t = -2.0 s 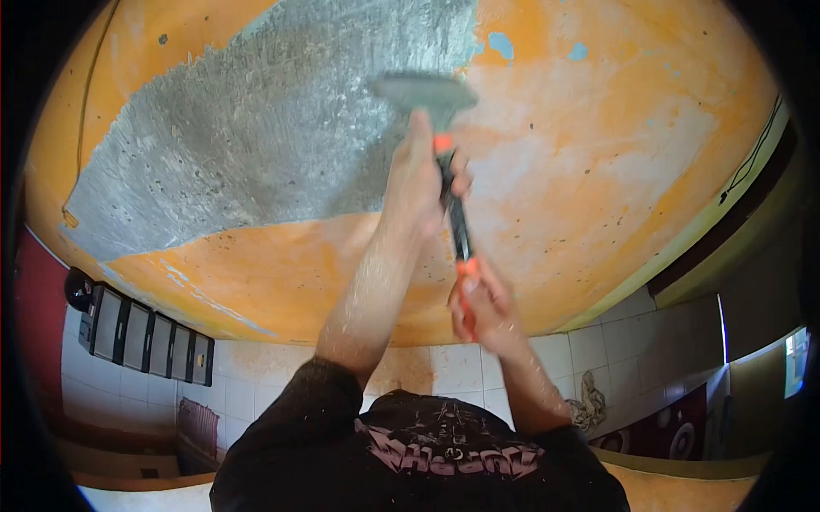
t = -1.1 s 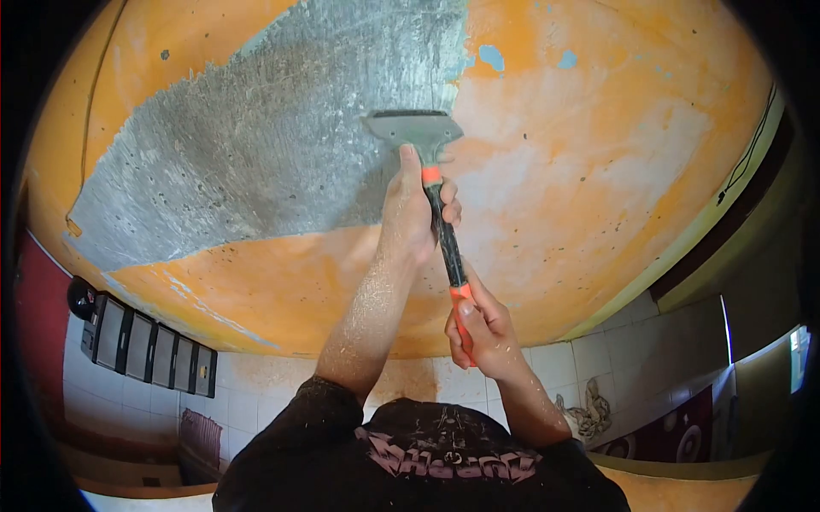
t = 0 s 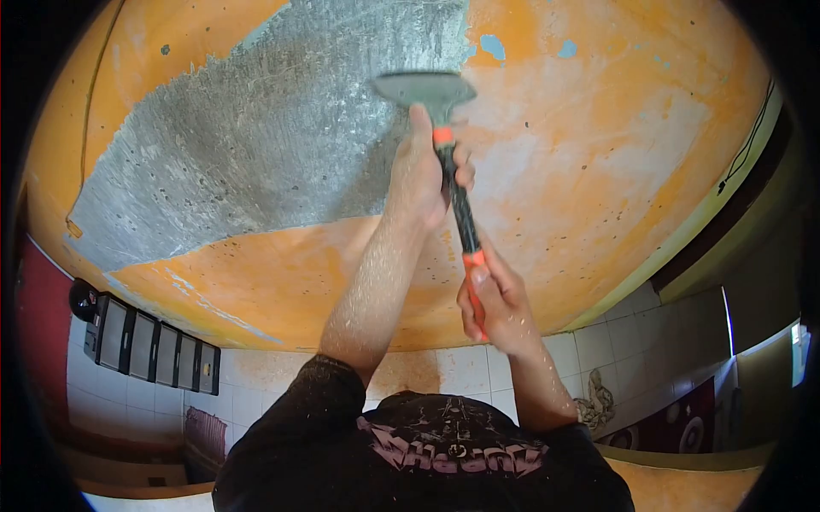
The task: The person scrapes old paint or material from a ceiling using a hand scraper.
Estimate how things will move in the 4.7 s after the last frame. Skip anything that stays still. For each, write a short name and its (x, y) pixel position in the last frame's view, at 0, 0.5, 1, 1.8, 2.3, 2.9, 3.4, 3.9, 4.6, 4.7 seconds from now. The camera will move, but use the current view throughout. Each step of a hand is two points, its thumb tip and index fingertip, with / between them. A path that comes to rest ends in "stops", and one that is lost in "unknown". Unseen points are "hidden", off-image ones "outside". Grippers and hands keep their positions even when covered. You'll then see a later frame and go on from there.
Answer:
hand scraper with orange and black handle: (452, 179) (457, 175) (436, 262) (433, 275) (426, 277) (428, 274) (428, 271) (422, 274) (429, 272) (422, 274)
left hand: (409, 106)/(460, 121) (409, 108)/(463, 120) (408, 220)/(438, 238) (417, 235)/(431, 254) (413, 236)/(425, 254) (415, 232)/(427, 250) (418, 228)/(429, 247) (414, 228)/(421, 251) (427, 227)/(434, 247) (419, 227)/(428, 249)
right hand: (475, 269)/(470, 228) (490, 262)/(482, 221) (458, 320)/(454, 294) (444, 326)/(445, 305) (432, 327)/(436, 306) (432, 327)/(433, 308) (431, 325)/(431, 305) (426, 324)/(425, 306) (423, 327)/(419, 309) (420, 328)/(418, 311)

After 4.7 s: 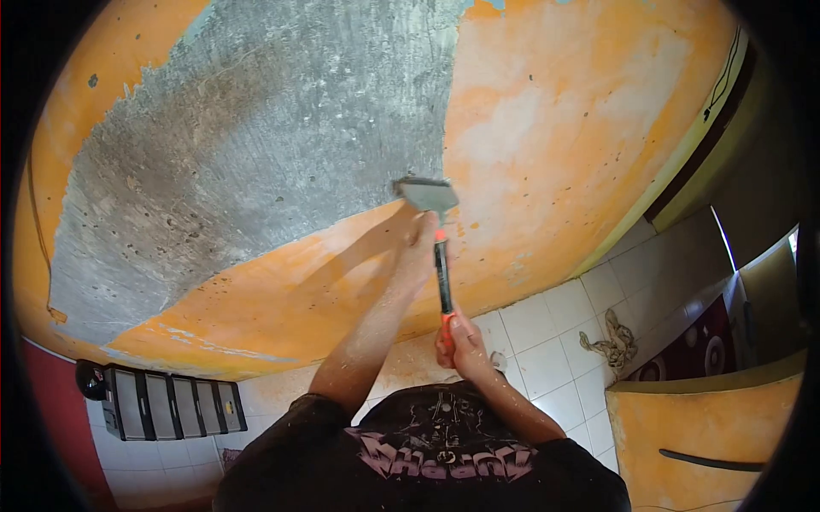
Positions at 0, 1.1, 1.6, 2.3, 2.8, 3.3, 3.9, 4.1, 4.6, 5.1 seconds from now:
hand scraper with orange and black handle: (442, 260) (462, 250) (487, 237) (502, 233) (517, 227) (517, 228) (536, 222) (554, 214) (487, 248) (470, 252)
left hand: (429, 210)/(444, 231) (456, 199)/(472, 213) (479, 191)/(491, 206) (501, 184)/(507, 206) (520, 179)/(525, 202) (512, 180)/(521, 198) (534, 175)/(540, 195) (551, 168)/(557, 186) (459, 213)/(485, 212) (440, 216)/(465, 222)
right hand: (453, 317)/(444, 299) (471, 306)/(454, 299) (488, 295)/(473, 282) (507, 286)/(489, 284) (520, 280)/(503, 278) (524, 284)/(506, 288) (542, 274)/(525, 269) (556, 268)/(539, 263) (514, 301)/(504, 276) (500, 302)/(485, 283)

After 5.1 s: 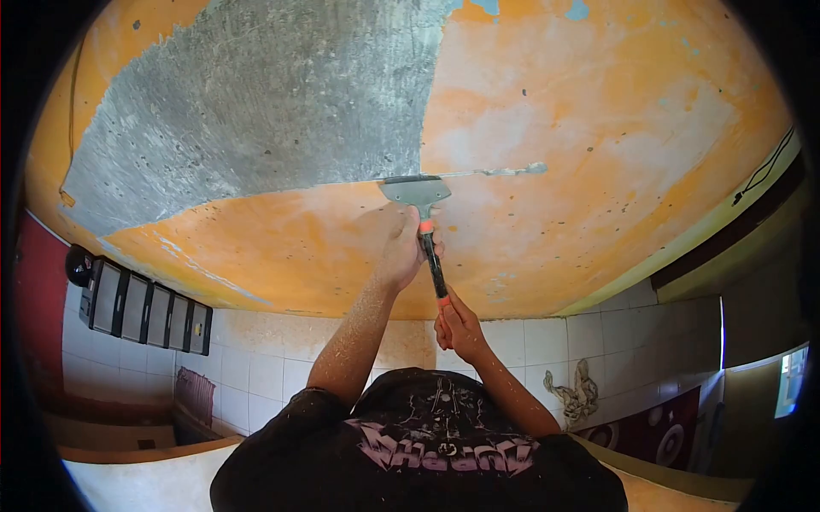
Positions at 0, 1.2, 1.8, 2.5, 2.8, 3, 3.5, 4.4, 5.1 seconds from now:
hand scraper with orange and black handle: (430, 251) (430, 239) (427, 248) (428, 230) (425, 243) (421, 249) (430, 221) (420, 249) (423, 242)
left hand: (409, 208)/(434, 221) (412, 194)/(429, 215) (410, 206)/(424, 222) (408, 189)/(425, 209) (405, 204)/(420, 219) (405, 206)/(421, 223) (411, 182)/(426, 201) (401, 198)/(422, 215) (403, 191)/(421, 214)
right hand: (446, 308)/(441, 286) (441, 291)/(429, 284) (441, 296)/(430, 283) (441, 284)/(430, 269) (440, 292)/(428, 278) (440, 298)/(429, 287) (446, 276)/(427, 271) (440, 296)/(426, 291) (440, 297)/(425, 285)

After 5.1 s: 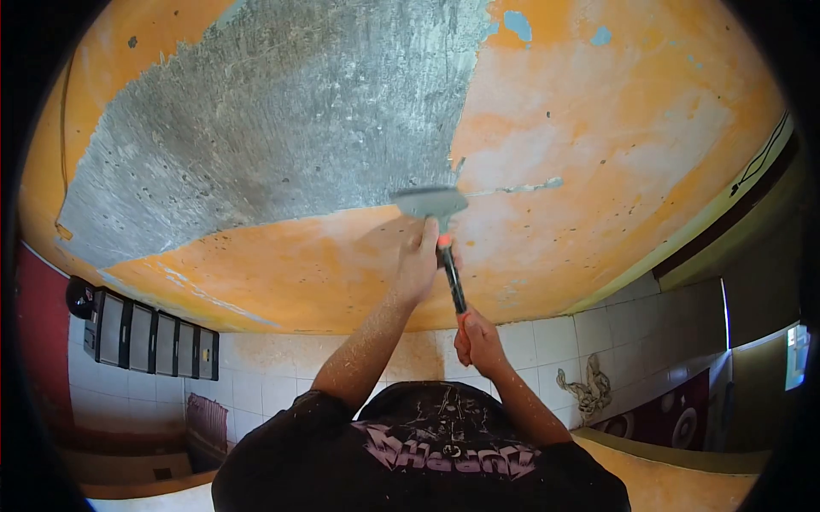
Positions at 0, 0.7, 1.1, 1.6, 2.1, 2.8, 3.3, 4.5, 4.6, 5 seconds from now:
hand scraper with orange and black handle: (450, 262) (453, 258) (452, 257) (465, 229) (481, 198) (482, 196) (511, 146) (499, 164) (519, 129) (453, 253)
left hand: (429, 214)/(447, 235) (434, 205)/(451, 231) (433, 205)/(457, 221) (444, 167)/(463, 196) (454, 119)/(482, 144) (453, 118)/(483, 146) (474, 51)/(502, 87) (467, 69)/(495, 98) (484, 17)/(511, 54) (435, 198)/(449, 219)
right hand: (469, 314)/(452, 303) (475, 310)/(456, 300) (473, 315)/(452, 316) (489, 295)/(463, 290) (507, 277)/(481, 284) (509, 280)/(482, 280) (535, 240)/(501, 244) (530, 255)/(497, 259) (549, 225)/(510, 232) (461, 328)/(465, 295)

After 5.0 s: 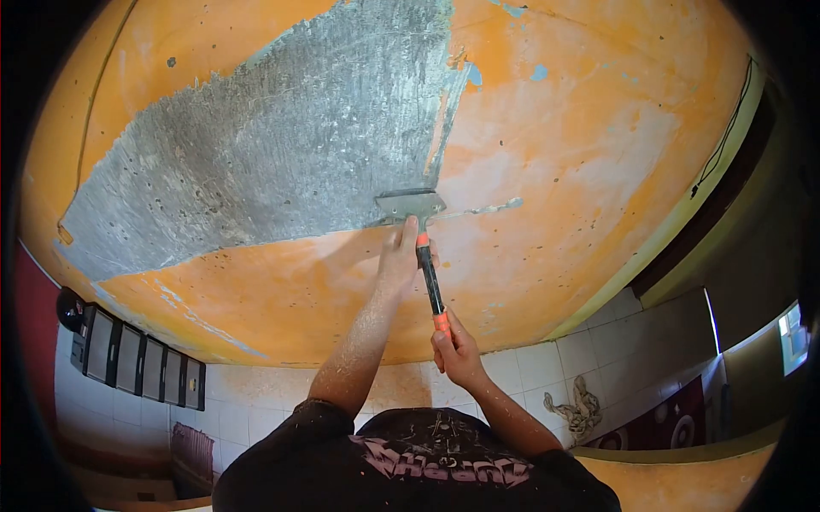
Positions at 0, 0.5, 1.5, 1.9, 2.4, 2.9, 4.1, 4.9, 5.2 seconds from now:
hand scraper with orange and black handle: (428, 265) (427, 260) (435, 227) (441, 210) (451, 194) (448, 201) (460, 166) (465, 153) (467, 165)
left hand: (412, 217)/(424, 236) (406, 208)/(422, 225) (412, 166)/(437, 181) (418, 150)/(441, 166) (424, 120)/(449, 143) (422, 130)/(444, 152) (429, 89)/(450, 112) (434, 71)/(456, 92) (439, 85)/(459, 110)
right hand: (438, 332)/(441, 304) (442, 321)/(444, 298) (448, 303)/(445, 277) (457, 291)/(450, 266) (466, 271)/(459, 245) (464, 282)/(456, 259) (487, 245)/(465, 226) (488, 243)/(467, 225) (492, 247)/(474, 222)

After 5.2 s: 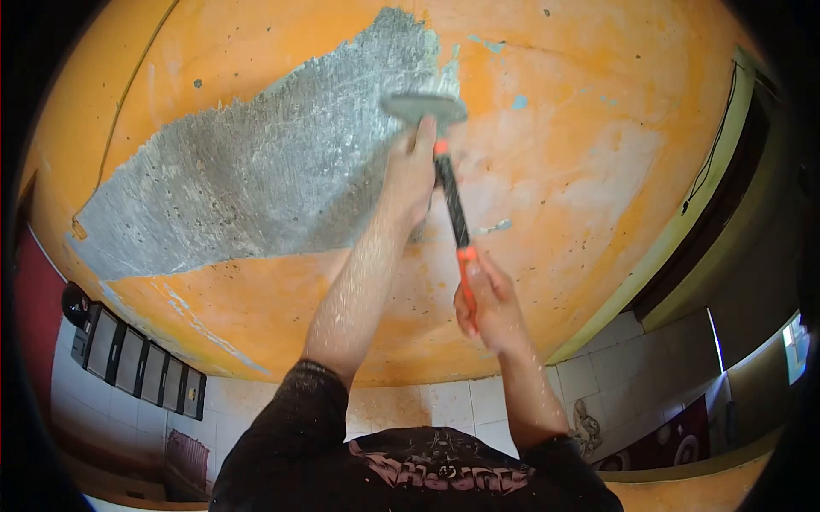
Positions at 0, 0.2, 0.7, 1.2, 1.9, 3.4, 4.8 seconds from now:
hand scraper with orange and black handle: (450, 187) (459, 145) (450, 170) (457, 153) (467, 131) (436, 183) (440, 171)
left hand: (426, 118)/(445, 139) (429, 75)/(451, 94) (423, 105)/(443, 119) (424, 85)/(455, 102) (436, 56)/(461, 78) (411, 118)/(436, 138) (414, 102)/(444, 120)
right hand: (470, 258)/(458, 238) (481, 221)/(463, 209) (474, 261)/(480, 232) (480, 242)/(486, 212) (489, 213)/(489, 186) (455, 271)/(464, 239) (463, 262)/(469, 233)

